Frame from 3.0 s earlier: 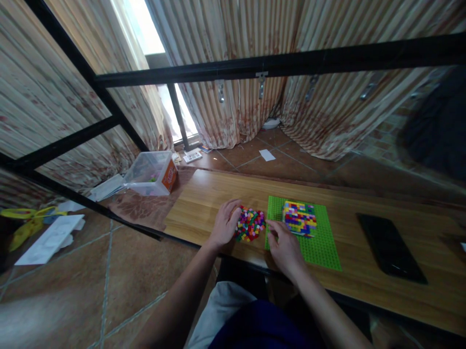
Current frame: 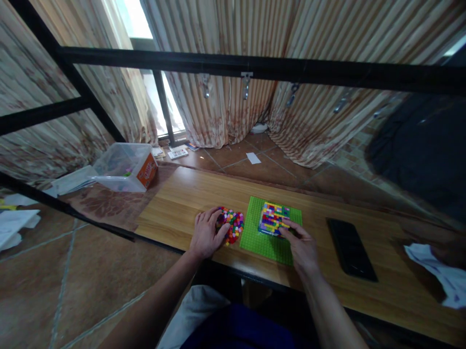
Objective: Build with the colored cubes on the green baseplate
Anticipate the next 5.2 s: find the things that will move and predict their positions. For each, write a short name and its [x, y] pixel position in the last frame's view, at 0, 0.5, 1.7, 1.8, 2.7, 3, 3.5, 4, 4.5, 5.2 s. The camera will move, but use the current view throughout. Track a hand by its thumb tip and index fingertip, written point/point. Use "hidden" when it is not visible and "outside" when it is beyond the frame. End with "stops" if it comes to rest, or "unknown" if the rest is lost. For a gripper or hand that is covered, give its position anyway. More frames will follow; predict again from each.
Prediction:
small red cube: hidden hidden hidden hidden [294, 232] [288, 229] [288, 234] [289, 229] [294, 226] [286, 223]
left hand: [227, 225]/[225, 213] [220, 218]/[221, 211] [218, 217]/[221, 211] [218, 218]/[221, 211] [217, 217]/[220, 211] [218, 217]/[221, 212] [221, 220]/[221, 212] stops
right hand: [282, 227]/[284, 220] [256, 220]/[282, 206] [236, 239]/[233, 239] [238, 239]/[234, 238] [298, 237]/[297, 233] [293, 235]/[288, 231] [293, 236]/[288, 234] [290, 231]/[291, 227] [296, 228]/[300, 223] [286, 223]/[289, 218]

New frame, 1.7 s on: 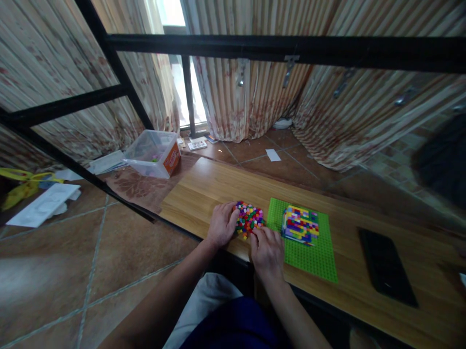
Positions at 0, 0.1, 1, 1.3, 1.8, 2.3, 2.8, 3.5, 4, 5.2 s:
small red cube: hidden hidden [320, 237] [313, 232] [313, 237] [314, 232] [320, 230] [310, 225] hidden hidden
small red cube: hidden hidden [256, 234] [256, 234] [256, 234] [256, 234] [256, 234] [256, 234] [256, 234] [316, 233]
right hand: [254, 234]/[251, 234] [257, 234]/[252, 233] [324, 242]/[323, 238] [318, 239]/[312, 234] [319, 240]/[312, 237] [315, 235]/[316, 230] [323, 232]/[326, 228] [311, 225]/[314, 221] [275, 238]/[267, 234] [319, 235]/[317, 234]

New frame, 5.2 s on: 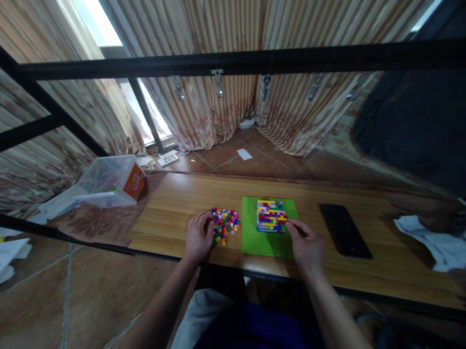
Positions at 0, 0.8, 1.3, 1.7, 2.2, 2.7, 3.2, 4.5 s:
right hand: [287, 222]/[286, 221] [291, 218]/[289, 218] [285, 218]/[287, 217] [293, 220]/[290, 220] [235, 235]/[230, 235] [233, 233]/[229, 237] [268, 240]/[265, 239] [285, 225]/[288, 221]

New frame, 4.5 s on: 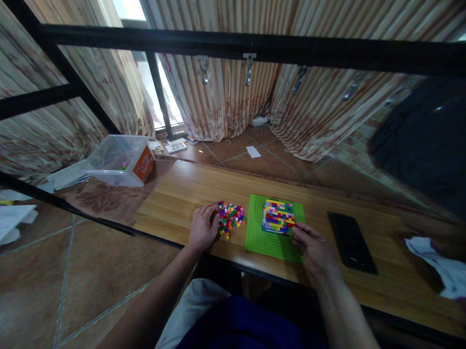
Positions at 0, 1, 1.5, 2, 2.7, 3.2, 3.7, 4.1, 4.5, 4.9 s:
right hand: [292, 228]/[294, 224] [292, 229]/[296, 225] [267, 247]/[262, 243] [243, 225]/[237, 224] [274, 241]/[268, 238] [296, 233]/[298, 230] [293, 230]/[296, 226] [292, 229]/[294, 226] [291, 229]/[294, 226] [296, 229]/[297, 225]

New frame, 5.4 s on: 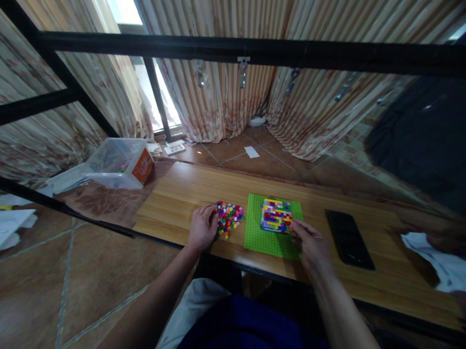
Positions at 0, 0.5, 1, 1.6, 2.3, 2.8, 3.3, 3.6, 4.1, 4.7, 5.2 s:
left hand: [217, 214]/[220, 209] [217, 215]/[220, 209] [215, 216]/[219, 210] [241, 217]/[245, 221] [286, 224]/[289, 224] [285, 223]/[289, 220] [287, 221]/[293, 219] [288, 223]/[293, 216] [286, 225]/[284, 225] [286, 227]/[288, 226] [279, 227]/[285, 222]
right hand: [290, 223]/[292, 221] [290, 222]/[292, 221] [315, 224]/[309, 226] [310, 219]/[304, 219] stops

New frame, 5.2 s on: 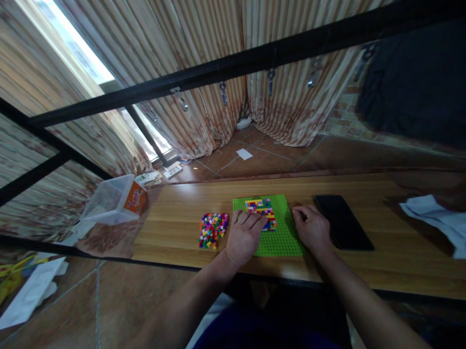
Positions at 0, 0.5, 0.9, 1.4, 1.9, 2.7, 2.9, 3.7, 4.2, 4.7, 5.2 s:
left hand: [260, 227]/[267, 221] [222, 220]/[226, 218] [226, 217]/[228, 219] [229, 217]/[230, 221] [265, 226]/[267, 228] [268, 223]/[268, 221] [266, 226]/[268, 227] [268, 231]/[271, 228] [229, 222]/[229, 221] [228, 220]/[229, 223] [257, 225]/[258, 225]

